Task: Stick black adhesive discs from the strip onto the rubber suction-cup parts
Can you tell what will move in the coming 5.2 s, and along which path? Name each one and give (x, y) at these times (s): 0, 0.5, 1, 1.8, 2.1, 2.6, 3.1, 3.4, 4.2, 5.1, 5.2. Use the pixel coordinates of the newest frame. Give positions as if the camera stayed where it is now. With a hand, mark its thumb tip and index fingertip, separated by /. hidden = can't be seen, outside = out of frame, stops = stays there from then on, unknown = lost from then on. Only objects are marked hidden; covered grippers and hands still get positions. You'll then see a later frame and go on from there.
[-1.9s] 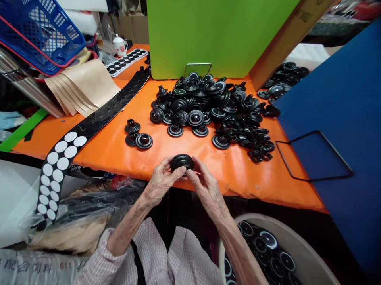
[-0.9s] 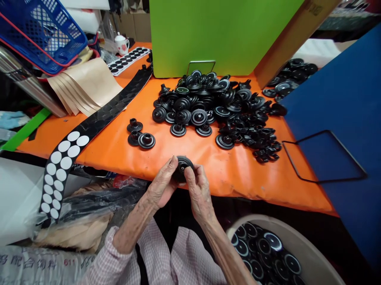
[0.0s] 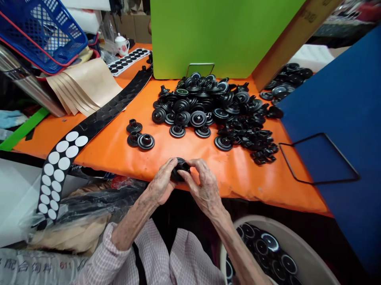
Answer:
black rubber suction cup: (180, 169) (157, 138) (153, 125) stops
black rubber suction cup: (223, 142) (226, 140) (186, 158) (166, 154) (169, 161) (170, 163) (175, 162) (172, 165) (173, 168) (165, 148) (158, 144)
small black ring cap: hidden hidden (228, 147) (215, 153) (190, 163) (179, 166) (176, 166) (173, 166) (178, 166) hidden hidden
left hand: (179, 159)/(183, 162) (155, 138)/(154, 135) (183, 151)/(186, 156) (163, 151)/(169, 151) (171, 158)/(174, 156) (179, 165)/(179, 160) (181, 169)/(181, 160) (169, 155)/(178, 158) (174, 159)/(179, 161) (164, 145)/(167, 145) (158, 139)/(158, 137)
right hand: (182, 171)/(183, 164) (224, 143)/(226, 137) (191, 152)/(192, 151) (214, 155)/(211, 150) (190, 166)/(188, 157) (181, 172)/(178, 158) (181, 167)/(183, 162) (184, 166)/(182, 159) (175, 170)/(176, 161) (206, 152)/(206, 146) (224, 146)/(223, 141)

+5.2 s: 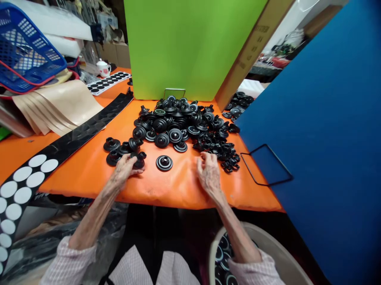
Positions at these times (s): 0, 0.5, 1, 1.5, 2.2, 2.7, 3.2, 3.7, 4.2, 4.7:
black rubber suction cup: (164, 163) (164, 163) (161, 172) (159, 179) (164, 179) (162, 177) (161, 177) (157, 175) (154, 176) (155, 179)
small black ring cap: hidden (196, 163) (185, 168) (172, 180) hidden hidden hidden hidden hidden hidden
left hand: (137, 157)/(138, 155) (163, 163)/(157, 154) (169, 174)/(161, 164) (164, 185)/(160, 170) (169, 184)/(165, 172) (167, 184)/(165, 171) (166, 185)/(163, 171) (161, 183)/(158, 172) (155, 177)/(156, 173) (157, 176)/(161, 173)
right hand: (197, 160)/(195, 156) (196, 163)/(194, 161) (186, 171)/(182, 165) (173, 183)/(171, 176) (170, 183)/(169, 174) (167, 184)/(168, 175) (167, 183)/(167, 175) (162, 181)/(163, 174) (160, 179)/(158, 177) (157, 182)/(155, 174)

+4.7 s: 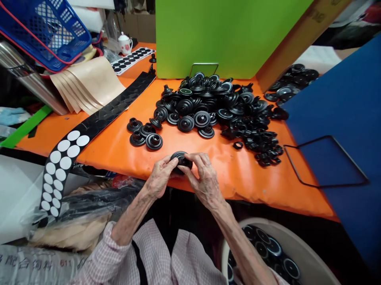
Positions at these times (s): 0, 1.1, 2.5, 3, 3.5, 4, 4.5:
black rubber suction cup: (180, 162) (159, 137) stops
black rubber suction cup: (206, 131) (188, 158) (187, 161) (191, 161) (187, 162) stops
small black ring cap: (238, 146) (238, 146) (196, 165) hidden hidden hidden hidden
left hand: (182, 159)/(185, 156) (188, 151)/(182, 151) (192, 159)/(190, 156) (199, 167)/(195, 157) (192, 160)/(190, 158) stops
right hand: (182, 165)/(181, 156) (205, 148)/(202, 147) (194, 169)/(192, 159) (197, 166)/(193, 160) (196, 161)/(190, 161) (190, 166)/(186, 158) (189, 164)/(189, 159)

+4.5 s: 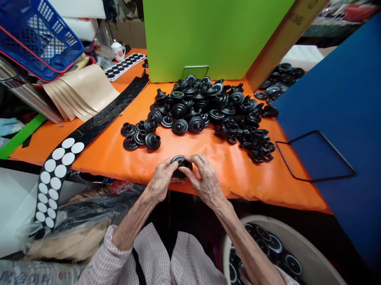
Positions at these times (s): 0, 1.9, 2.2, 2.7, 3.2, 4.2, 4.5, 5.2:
black rubber suction cup: (180, 166) (160, 145) stops
black rubber suction cup: (180, 127) (176, 159) (177, 160) (179, 161) (178, 161) (182, 158) (181, 158) (178, 166)
small black ring cap: hidden (228, 166) (218, 167) (187, 163) hidden hidden hidden hidden
left hand: (183, 162)/(185, 160) (178, 155)/(179, 157) (180, 157)/(179, 156) (183, 158)/(183, 156) (182, 164)/(181, 157) (183, 164)/(179, 156) (182, 164)/(181, 156) (179, 161)/(183, 160)
right hand: (183, 166)/(182, 162) (233, 163)/(231, 169) (214, 168)/(211, 164) (185, 166)/(182, 156) (184, 164)/(182, 158) (185, 163)/(183, 158) (184, 165)/(183, 159) (177, 168)/(177, 161)

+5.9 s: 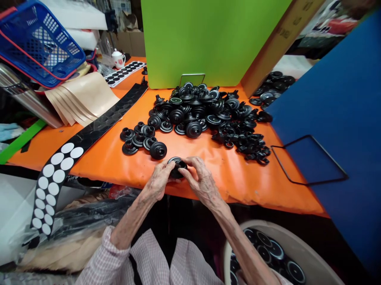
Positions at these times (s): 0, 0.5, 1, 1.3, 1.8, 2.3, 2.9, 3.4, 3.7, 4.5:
black rubber suction cup: (176, 168) (158, 151) stops
black rubber suction cup: (193, 130) (193, 128) (189, 157) (188, 165) (178, 166) (181, 169) (183, 170) (185, 169) (182, 169) (180, 173)
black rubber suction cup: hidden hidden hidden (197, 166) (193, 151) stops
small black ring cap: hidden hidden hidden hidden hidden (213, 166) (191, 174) hidden hidden hidden
left hand: (180, 161)/(181, 161) (159, 148)/(156, 150) (188, 147)/(189, 153) (190, 158)/(193, 160) (182, 159)/(178, 162) (181, 162)/(181, 164) (190, 170)/(184, 165) (189, 174)/(186, 164) (183, 166)/(184, 165) (183, 168)/(185, 167)
right hand: (179, 169)/(180, 164) (193, 130)/(195, 124) (200, 157)/(196, 155) (187, 170)/(189, 156) (224, 144)/(222, 142) (211, 167)/(208, 162) (189, 179)/(186, 168) (190, 172)/(187, 168) (188, 169)/(185, 172) (181, 172)/(182, 167)

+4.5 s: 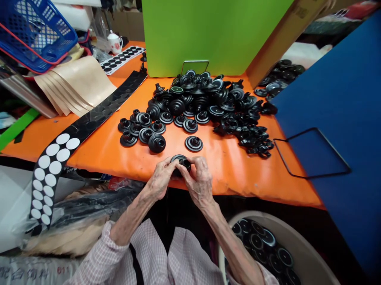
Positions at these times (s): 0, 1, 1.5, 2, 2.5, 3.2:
black rubber suction cup: (180, 165) (169, 142) stops
black rubber suction cup: (193, 143) (196, 157) (179, 160) stops
small black ring cap: hidden hidden (269, 154) (217, 166) (187, 164) hidden
left hand: (183, 160)/(185, 159) (173, 149)/(168, 148) (178, 155)/(179, 155) (178, 155)/(178, 155) (182, 158)/(179, 155) (184, 165)/(183, 155)
right hand: (181, 164)/(183, 159) (197, 157)/(195, 155) (267, 155)/(265, 155) (221, 164)/(215, 165) (189, 168)/(185, 159) (184, 164)/(183, 159)

